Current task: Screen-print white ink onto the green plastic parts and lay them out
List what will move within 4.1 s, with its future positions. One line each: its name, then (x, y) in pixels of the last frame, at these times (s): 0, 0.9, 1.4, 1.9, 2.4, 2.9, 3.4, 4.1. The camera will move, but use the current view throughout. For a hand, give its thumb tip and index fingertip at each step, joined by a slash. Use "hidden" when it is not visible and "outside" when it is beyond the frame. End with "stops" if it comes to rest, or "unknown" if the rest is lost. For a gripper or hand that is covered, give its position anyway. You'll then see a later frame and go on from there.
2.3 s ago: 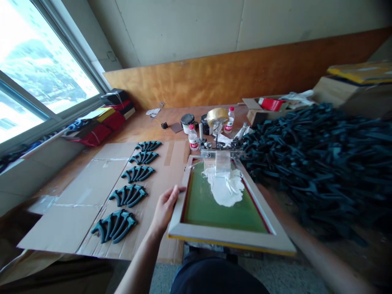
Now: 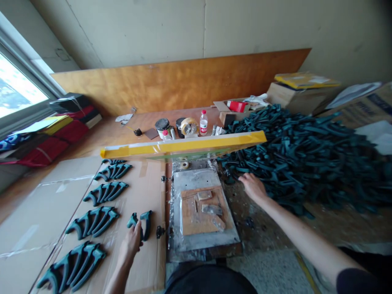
screen printing frame with green mesh: (189, 150) (189, 150) (189, 150) (196, 209) (197, 209) (197, 209) (202, 172) (198, 148)
squeegee: hidden hidden hidden (192, 167) (199, 209) (203, 211) (196, 152) (196, 152)
green plastic handle: (133, 221) (134, 227) (135, 230) (135, 230) (135, 230) (135, 230) hidden hidden
green plastic handle: hidden hidden (212, 201) hidden hidden hidden (204, 203) (139, 222)
right hand: (243, 183)/(237, 184) (254, 192)/(247, 191) (224, 198)/(212, 194) unknown

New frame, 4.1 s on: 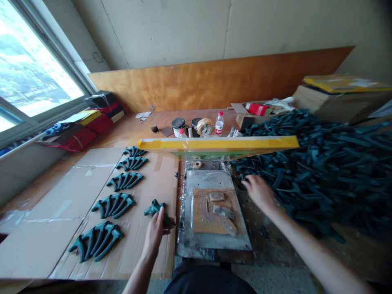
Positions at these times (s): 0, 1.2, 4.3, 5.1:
screen printing frame with green mesh: (214, 149) (215, 207) (229, 147) (219, 201)
green plastic handle: (155, 211) hidden (143, 223) (143, 223)
green plastic handle: (244, 179) hidden (135, 232) hidden
left hand: (164, 207)/(169, 215) (168, 199)/(175, 197) (144, 225)/(143, 243) (164, 188)/(173, 190)
right hand: (245, 185)/(246, 183) (238, 195)/(233, 195) (256, 179)/(253, 175) (241, 191)/(235, 187)

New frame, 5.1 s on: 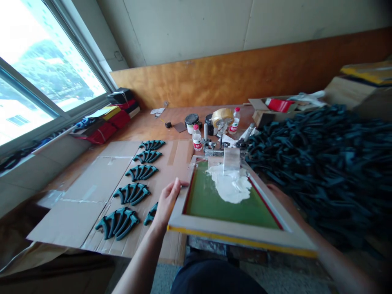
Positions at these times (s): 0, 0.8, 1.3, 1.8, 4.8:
screen printing frame with green mesh: (232, 198) (222, 204) (222, 206) (231, 150) (231, 150)
squeegee: (232, 160) (228, 200) (228, 171) hidden (227, 138)
green plastic handle: (172, 203) (172, 203) (172, 203) hidden (176, 162)
green plastic handle: (165, 207) (165, 207) (165, 207) hidden (169, 163)
green plastic handle: (159, 212) (159, 212) (159, 212) hidden (162, 162)
green plastic handle: hidden (152, 219) (152, 219) hidden (156, 165)
green plastic handle: hidden hidden hidden (229, 200) (150, 168)
left hand: (180, 181)/(188, 183) (191, 203)/(189, 196) (188, 196)/(187, 190) (181, 156)/(189, 156) (173, 172)/(169, 166)
right hand: (257, 190)/(251, 185) (236, 204)/(231, 207) (232, 170)/(229, 156) (236, 199)/(240, 202) unknown

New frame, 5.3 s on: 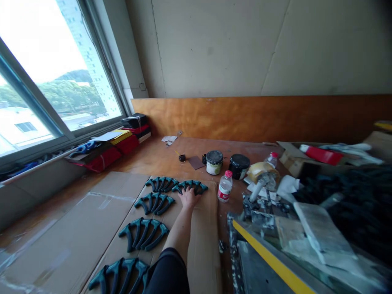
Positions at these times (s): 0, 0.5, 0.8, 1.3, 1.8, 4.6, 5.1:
screen printing frame with green mesh: (306, 253) (306, 253) (372, 264) outside outside hidden hidden
squeegee: (322, 231) (322, 231) (322, 231) (322, 231) outside hidden hidden
left hand: (199, 195)/(195, 188) (215, 230)/(214, 225) (248, 257)/(248, 266) outside outside unknown

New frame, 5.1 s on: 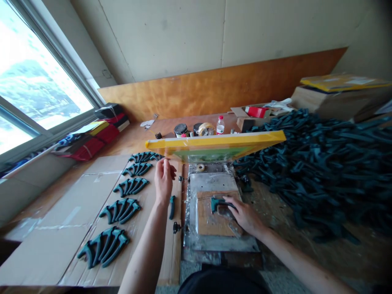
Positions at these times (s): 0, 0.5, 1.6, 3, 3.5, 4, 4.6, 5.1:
screen printing frame with green mesh: (213, 149) (214, 203) (212, 210) (213, 147) (213, 147) (214, 204) (212, 209) (212, 209)
squeegee: hidden (212, 168) (219, 199) hidden hidden (214, 168) (224, 217) (219, 193)
green plastic handle: (219, 203) hidden hidden hidden (162, 207) stops
left hand: (167, 162)/(172, 165) (171, 194)/(177, 195) (184, 211)/(180, 202) unknown
right hand: (232, 207)/(224, 203) (241, 192)/(235, 188) (219, 204)/(214, 203) (280, 168)/(286, 167) (234, 203)/(224, 198) (241, 191)/(234, 187) (231, 214)/(227, 220) (218, 200)/(211, 193)

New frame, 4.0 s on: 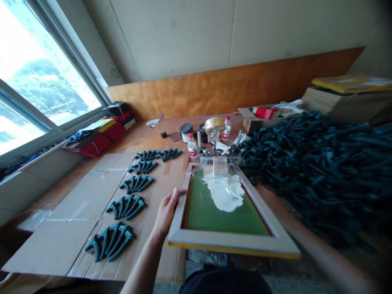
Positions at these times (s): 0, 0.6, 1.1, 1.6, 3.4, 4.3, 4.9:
screen printing frame with green mesh: (224, 204) (219, 209) (220, 210) (227, 151) (224, 203) (220, 211) (223, 189)
squeegee: (220, 168) (231, 218) (226, 194) hidden (223, 166) (229, 219) (224, 159)
green plastic handle: hidden hidden hidden (228, 207) hidden (162, 211) (162, 211)
left hand: (179, 189)/(186, 189) (188, 208)/(187, 201) (189, 206)/(186, 198) (172, 154)/(182, 158) (178, 188)/(185, 189) (190, 207)/(187, 201) (174, 175)/(183, 178)
right hand: (249, 193)/(242, 188) (238, 216)/(235, 221) (225, 200)/(219, 193) (238, 193)/(245, 193) (247, 187)/(241, 181) (233, 217)/(225, 217) (242, 162)/(240, 159)

